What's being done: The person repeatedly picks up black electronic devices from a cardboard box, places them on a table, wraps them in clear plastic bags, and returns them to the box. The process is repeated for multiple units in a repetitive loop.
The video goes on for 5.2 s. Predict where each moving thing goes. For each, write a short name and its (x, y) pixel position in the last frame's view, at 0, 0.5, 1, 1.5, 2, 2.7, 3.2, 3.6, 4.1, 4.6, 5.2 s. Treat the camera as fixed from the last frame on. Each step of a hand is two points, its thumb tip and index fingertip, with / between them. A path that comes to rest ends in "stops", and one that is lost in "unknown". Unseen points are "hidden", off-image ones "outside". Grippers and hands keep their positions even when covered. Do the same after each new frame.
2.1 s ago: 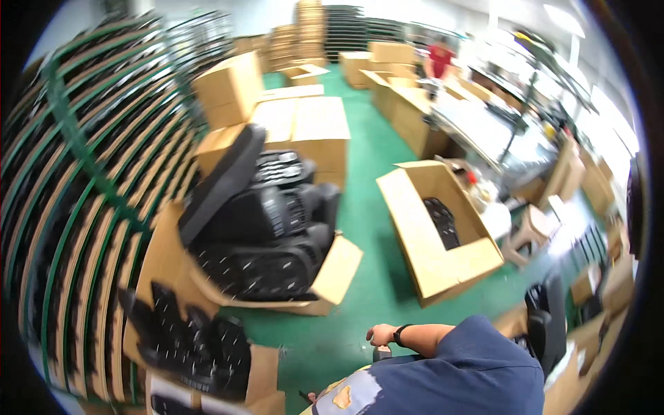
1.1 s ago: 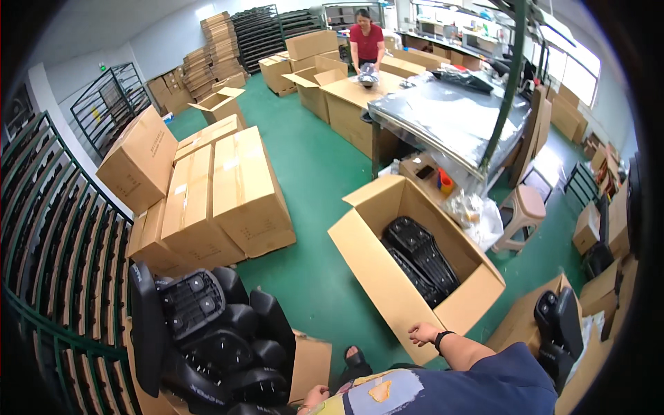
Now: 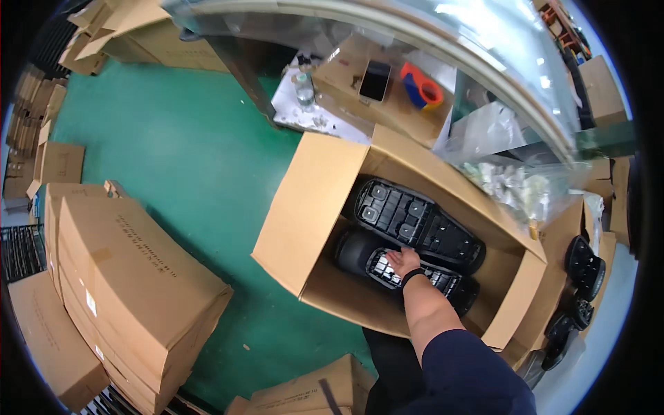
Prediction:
black bike seat: (419, 223) (421, 231) (355, 267) (184, 249) hidden outside outside outside outside outside outside
left hand: outside (304, 410)/(305, 406) (207, 332)/(242, 337) (93, 266)/(124, 295) (52, 215)/(70, 219) outside (217, 10)/(226, 7) (219, 29)/(233, 17) (216, 40)/(233, 25) outside outside
right hand: (403, 245)/(398, 248) (412, 258)/(409, 257) (362, 311)/(349, 305) (218, 290)/(214, 265) unknown

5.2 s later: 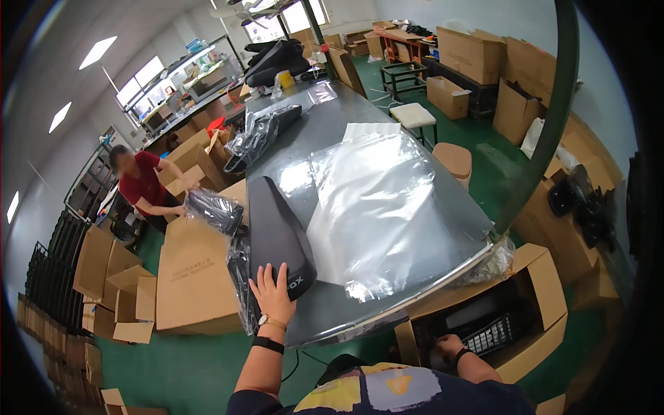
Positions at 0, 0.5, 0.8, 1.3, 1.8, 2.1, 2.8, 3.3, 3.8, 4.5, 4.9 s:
black bike seat: (276, 237) (226, 242) (300, 253) (407, 313) (497, 350) (490, 344) (450, 306) (417, 280) (358, 261) stops
clear plastic bag: (376, 213) (376, 213) (376, 213) (376, 213) (382, 210) (380, 213) (369, 208) (259, 232) (201, 268) (272, 272) (257, 280)
left hand: (292, 297)/(282, 266) (222, 302)/(223, 285) (230, 329)/(234, 302) (340, 262)/(359, 272) (401, 267)/(396, 266) (392, 245)/(392, 251) (372, 240)/(374, 246) (188, 266)/(188, 260) (234, 289)/(235, 287) (243, 278)/(243, 283) (278, 290)/(272, 289)
right hand: (438, 344)/(436, 344) (428, 316)/(427, 311) (421, 212)/(421, 183) (454, 308)/(451, 305) (518, 377)/(503, 365) (514, 370)/(501, 360) (490, 309)/(482, 313) (460, 272)/(456, 277) (373, 232)/(385, 237) (335, 243)/(344, 238) (287, 242)/(277, 231)

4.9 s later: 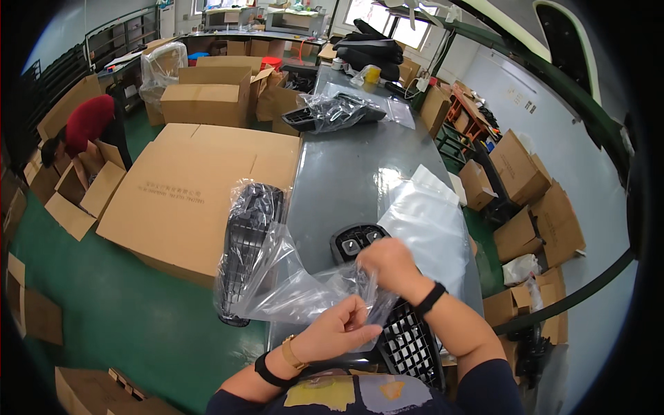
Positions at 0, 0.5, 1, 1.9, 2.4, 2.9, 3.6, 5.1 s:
black bike seat: (392, 316) (392, 316) (392, 316) (392, 316) (392, 316) (389, 339) (378, 324) (190, 245)
clear plastic bag: (306, 285) (308, 234) (287, 209) (334, 255) (332, 262) (322, 265) (342, 261) (186, 242)
left hand: (374, 329)/(363, 324) (272, 235)/(275, 251) (332, 225)/(328, 229) (349, 305)/(341, 304) (363, 312)/(369, 300) (386, 312)/(385, 308) (408, 324)/(407, 318) (145, 330)/(126, 308)
right hand: (368, 264)/(366, 248) (365, 226)/(371, 231) (385, 227)/(390, 228) (409, 256)/(407, 251) (443, 352)/(443, 354) (420, 396)/(414, 389) (423, 392)/(406, 390) (210, 294)/(199, 292)

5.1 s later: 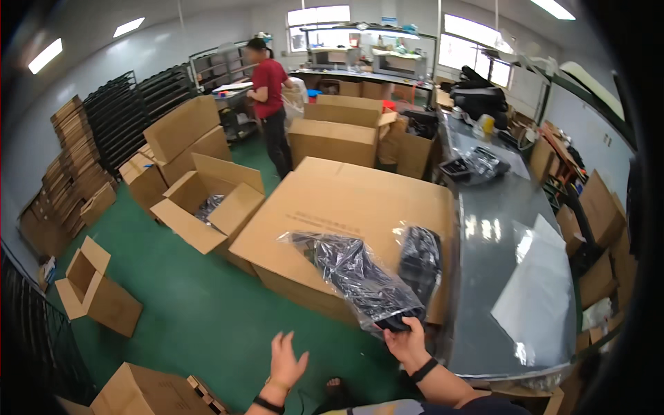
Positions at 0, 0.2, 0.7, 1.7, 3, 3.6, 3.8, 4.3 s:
black bike seat: (360, 278) (312, 246) (290, 221) (290, 221) (290, 221) hidden hidden hidden
clear plastic bag: (353, 275) (316, 248) (295, 223) (295, 223) (295, 223) hidden hidden hidden
black bike seat in plastic wrap: (419, 268) (419, 268) (419, 268) (404, 285) (287, 237) (309, 203) hidden hidden
left hand: (312, 357)/(297, 335) (267, 413)/(258, 403) (287, 386)/(283, 380) (377, 268)/(392, 248) (283, 220)/(276, 220) (301, 221)/(297, 206) (326, 232)/(327, 217) (325, 318)/(327, 308)
right hand: (408, 320)/(391, 319) (310, 281)/(304, 284) (345, 360)/(345, 364) (430, 296)/(421, 296) (307, 253)/(315, 257) (361, 350)/(363, 355) (358, 385)/(357, 387) outside

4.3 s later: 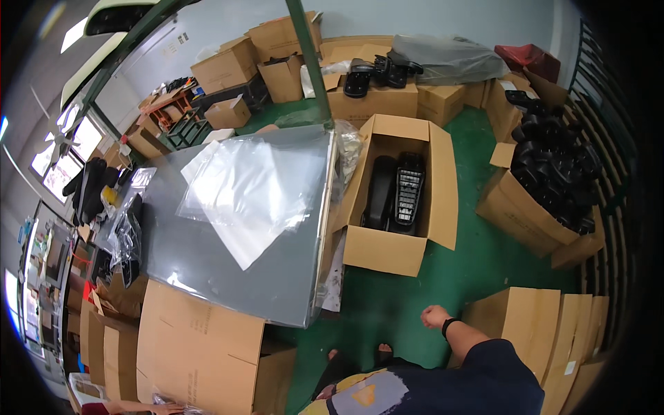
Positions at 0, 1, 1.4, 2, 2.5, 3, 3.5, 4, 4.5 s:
black bike seat: (408, 193) (408, 193) (409, 200) (411, 174) (428, 169) (433, 146) (252, 136) (211, 252) (208, 252)
left hand: (272, 414)/(264, 411) (333, 210)/(314, 184) (326, 215)/(301, 191) (327, 217)/(304, 191) (339, 204)/(321, 182) (364, 169)/(343, 154) (308, 234)/(284, 238) (211, 282)/(225, 274) (294, 292)/(291, 289)
right hand: (423, 318)/(423, 316) (414, 197)/(412, 198) (413, 233)/(415, 237) (410, 197)/(412, 197) (471, 211)/(465, 208) (525, 158)/(510, 153) (334, 215)/(325, 207) (277, 252)/(274, 252) (392, 245)/(391, 244)

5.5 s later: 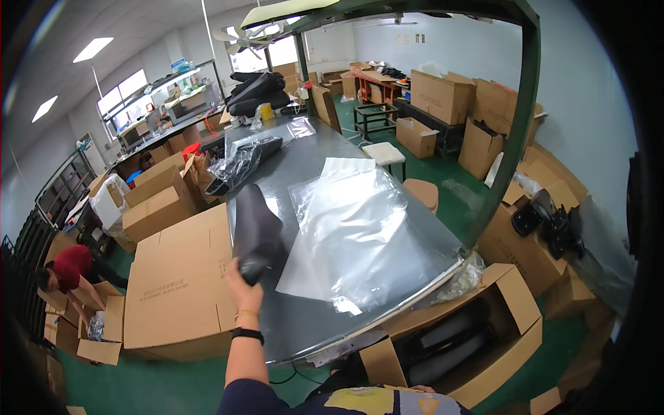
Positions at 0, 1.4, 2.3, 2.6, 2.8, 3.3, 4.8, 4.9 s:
black bike seat: (256, 233) (471, 387) (410, 306) (372, 284) (367, 282) (362, 279) stops
clear plastic bag: (351, 230) (355, 237) (267, 255) (217, 268) (235, 268) (280, 258) (262, 244) (263, 242)
left hand: (255, 281)/(237, 261) (382, 287)/(374, 281) (197, 262)/(199, 262) (132, 316)/(133, 310) (189, 291)/(191, 294) (331, 286)/(331, 274) (211, 251)/(221, 249) (217, 247)/(227, 245)
right hand: (409, 396)/(409, 390) (497, 399)/(484, 394) (444, 295)/(442, 307) (387, 258)/(395, 268) (376, 259)/(386, 266) (332, 286)/(341, 280) (281, 204)/(292, 204) (289, 214)/(301, 213)

